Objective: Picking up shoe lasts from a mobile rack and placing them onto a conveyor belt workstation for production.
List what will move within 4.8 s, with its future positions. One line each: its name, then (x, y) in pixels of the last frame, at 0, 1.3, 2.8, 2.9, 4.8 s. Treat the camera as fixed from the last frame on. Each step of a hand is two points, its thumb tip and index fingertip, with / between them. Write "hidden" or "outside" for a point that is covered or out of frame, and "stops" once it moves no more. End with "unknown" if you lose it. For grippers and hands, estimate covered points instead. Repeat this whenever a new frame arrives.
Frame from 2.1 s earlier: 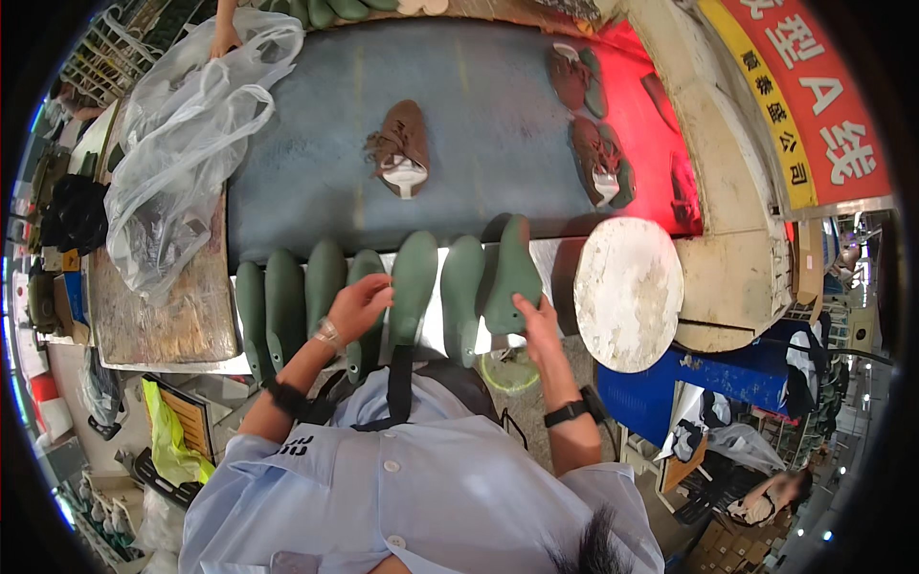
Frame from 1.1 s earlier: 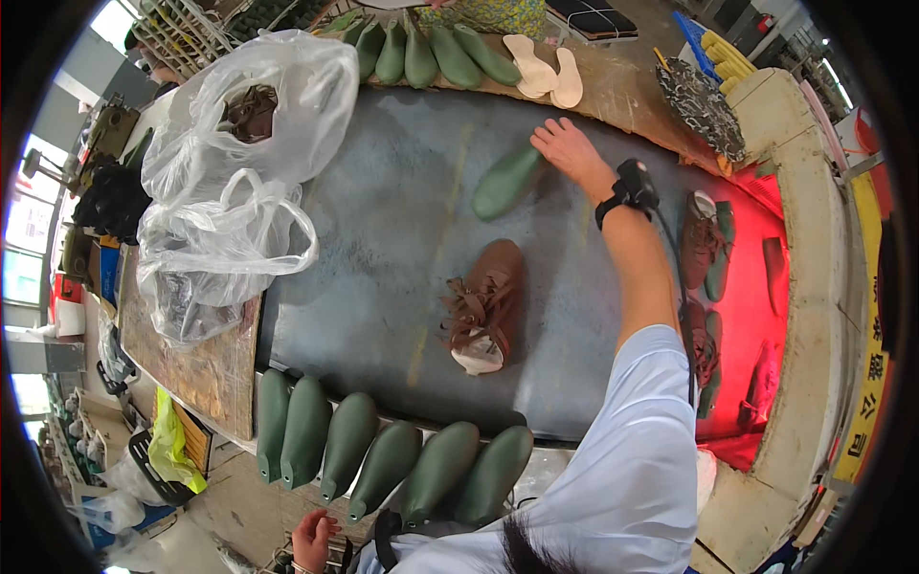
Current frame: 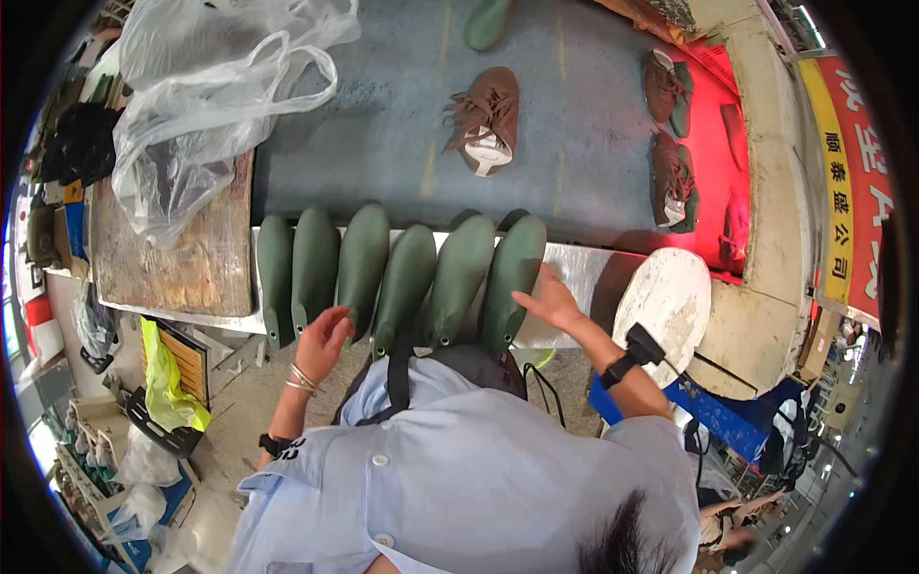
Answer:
green shoe last: (513, 280) (469, 127) hidden hidden (522, 144)
left hand: (345, 324)/(346, 312) (352, 357)/(352, 348) (381, 470)/(381, 461) (379, 470)/(380, 462) (431, 499)/(457, 478)
right hand: (515, 296)/(541, 264) (463, 143)/(489, 131) (393, 505)/(392, 500) (393, 509)/(393, 505) (499, 518)/(489, 522)

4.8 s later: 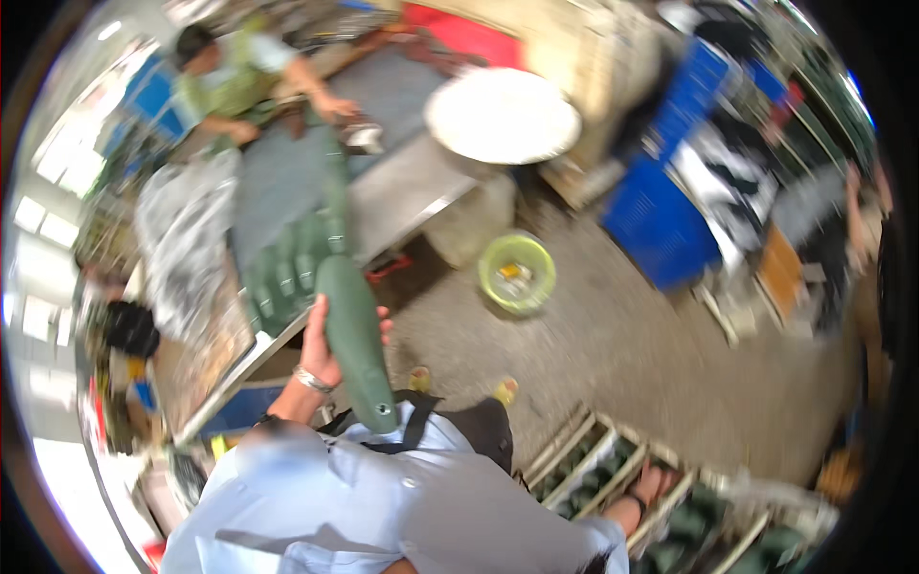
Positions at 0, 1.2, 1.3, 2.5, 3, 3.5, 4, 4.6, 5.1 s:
green shoe last: (332, 161) (332, 161) (332, 161) (332, 161) (332, 161) (332, 161) (332, 161) (375, 124) (429, 88)
green shoe last: (356, 342) (292, 269) (293, 267) (344, 221) stops
green shoe last: hidden (442, 278) (430, 264) (387, 184) (402, 177) stops
brown lace-up shoe upper: (356, 132) (356, 132) (356, 132) (356, 132) (356, 132) (356, 132) (356, 132) (418, 123) (461, 70)
brown lace-up shoe upper: (461, 66) (461, 66) (461, 66) (461, 66) (461, 66) (479, 66) (478, 59) stops
left hand: (319, 295)/(370, 298) (259, 244)/(291, 239) (261, 241)/(293, 236) (370, 223)/(368, 225) (295, 242)/(304, 245) (282, 232)/(291, 240) (303, 201)/(312, 209) (295, 213)/(303, 218) (298, 224)/(307, 230)
right hand: (648, 453)/(648, 472) (451, 291)/(443, 295) (433, 268)/(430, 275) (395, 177)/(394, 164) (358, 154)/(381, 129) (486, 70)/(504, 52) (487, 73)/(492, 48) (377, 136)/(374, 136) (439, 85)/(436, 85)

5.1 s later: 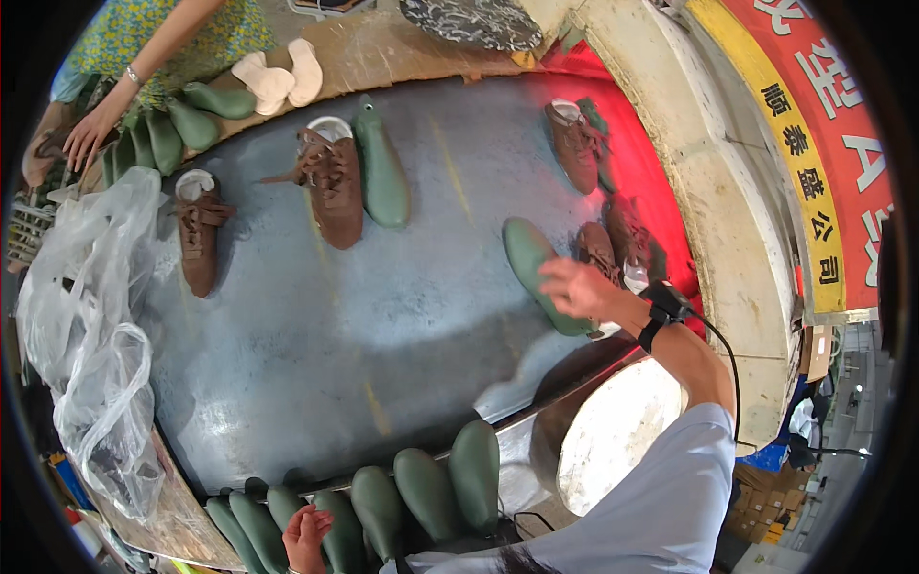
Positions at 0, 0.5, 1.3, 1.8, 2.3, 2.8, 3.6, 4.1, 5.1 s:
green shoe last: (381, 165) (381, 165) (504, 103) (552, 129) stops
green shoe last: (543, 273) (570, 275) stops
green shoe last: (427, 494) (427, 494) (427, 494) (427, 494) (427, 494) (427, 494) (427, 494) (424, 493) (399, 175)
green shoe last: (475, 475) (475, 475) (475, 475) (475, 475) (470, 442) (424, 296) (447, 323) (461, 324) (461, 324)
brown lace-up shoe upper: (597, 263) (573, 242) (594, 240) stops
brown lace-up shoe upper: (332, 181) (332, 181) (475, 136) (523, 145) stops
left hand: (306, 516)/(313, 507) (316, 503)/(322, 495) (318, 501)/(325, 494) (330, 521)/(335, 509) (349, 525)/(357, 512) (324, 541)/(331, 530) (303, 573)/(308, 561) (326, 562)/(334, 550) (334, 557)/(339, 549)
right hand: (565, 291)/(557, 281) (532, 222)/(540, 196) (475, 156)/(476, 125) (498, 477)/(526, 448) (465, 457)/(480, 431) (487, 295)/(442, 259) (445, 370)/(473, 319) (426, 502)/(453, 462) (418, 176)/(403, 156)

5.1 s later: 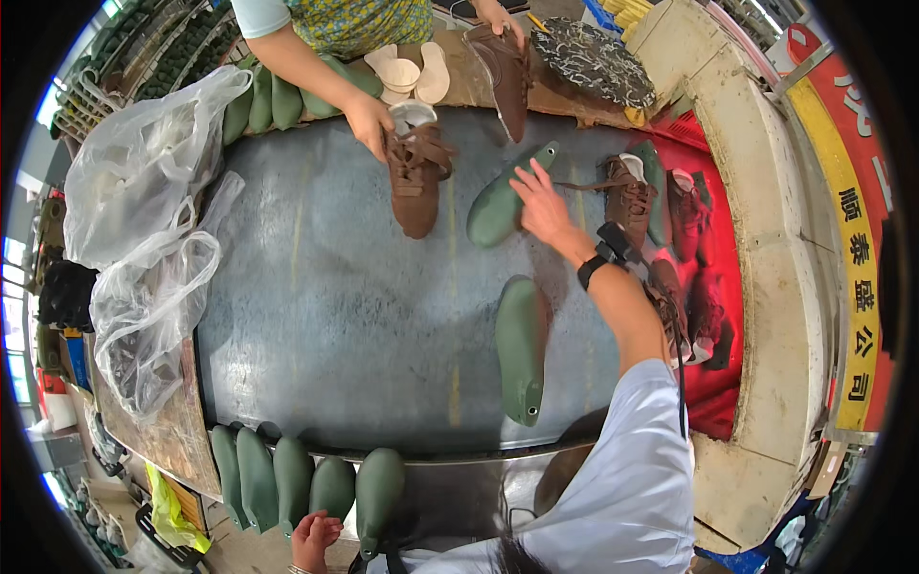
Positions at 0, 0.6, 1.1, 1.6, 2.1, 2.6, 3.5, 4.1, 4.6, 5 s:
green shoe last: (507, 198) (519, 197) (579, 188) stops
left hand: (320, 519)/(327, 514) (313, 524)/(322, 520) (308, 573)/(314, 563) outside outside outside outside outside outside outside
right hand: (521, 203)/(512, 182) (516, 223)/(508, 195) (421, 571)/(414, 542) (362, 550)/(369, 542) (269, 544)/(272, 536) outside outside outside outside outside

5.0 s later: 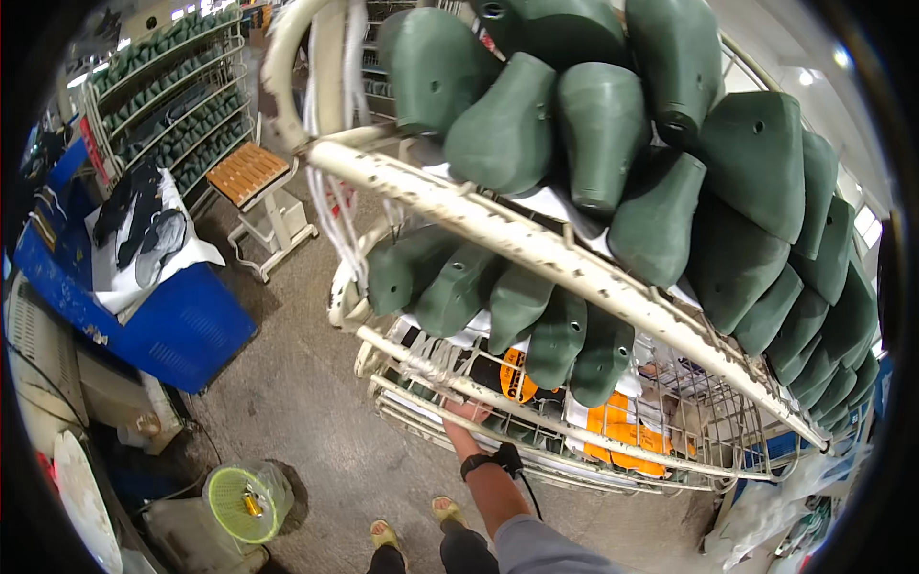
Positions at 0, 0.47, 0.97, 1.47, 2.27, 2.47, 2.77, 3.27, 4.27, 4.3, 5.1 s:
right hand: (448, 391)/(465, 385) (461, 407)/(478, 391) (302, 469)/(312, 449) (264, 502)/(272, 482) (252, 536)/(256, 517) (251, 547)/(254, 529) (253, 549)/(256, 532) (268, 543)/(270, 528) (369, 512)/(373, 505) (376, 512)/(380, 505) unknown

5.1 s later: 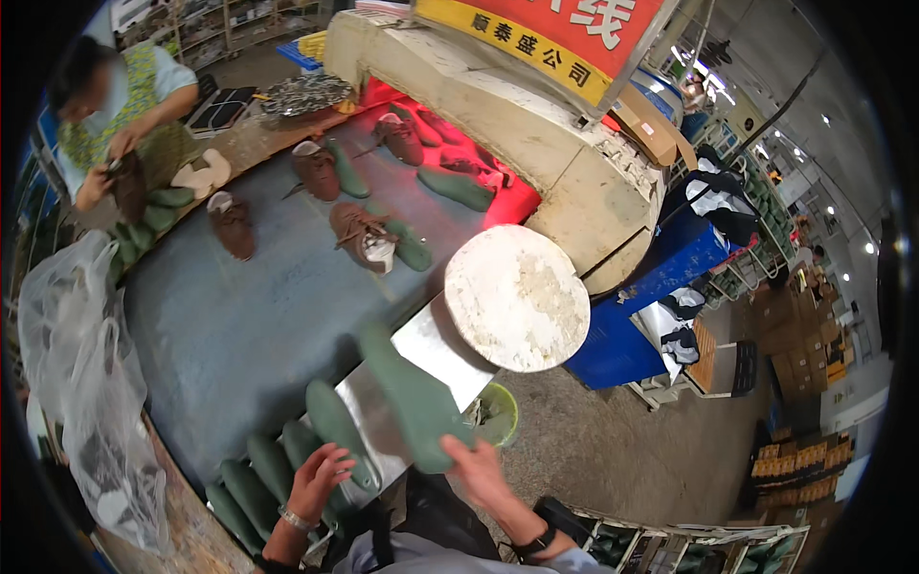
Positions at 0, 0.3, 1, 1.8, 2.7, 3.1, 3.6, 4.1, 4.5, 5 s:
green shoe last: (339, 430) hidden hidden hidden (376, 406) (383, 385) (364, 310) (302, 212) (231, 246) (228, 232)
green shoe last: (415, 402) (281, 379) (298, 337) (302, 390) (344, 414) (358, 415) stops
left hand: (331, 461)/(336, 447) (245, 373)/(281, 361) (275, 337)/(298, 337) (277, 379)/(299, 364) (377, 447)/(337, 433) (387, 438)/(364, 436) (332, 435)/(338, 434) (307, 523)/(315, 515) (303, 499)/(314, 491) (306, 507)/(316, 498)
right hand: (448, 438)/(439, 431) (327, 396)/(325, 377) (333, 343)/(333, 331) (348, 408)/(330, 370) (392, 458)/(404, 430) (402, 430)/(416, 396) (382, 324)/(384, 313) (316, 194)/(297, 203) (226, 228)/(223, 232) (229, 270)/(221, 256)

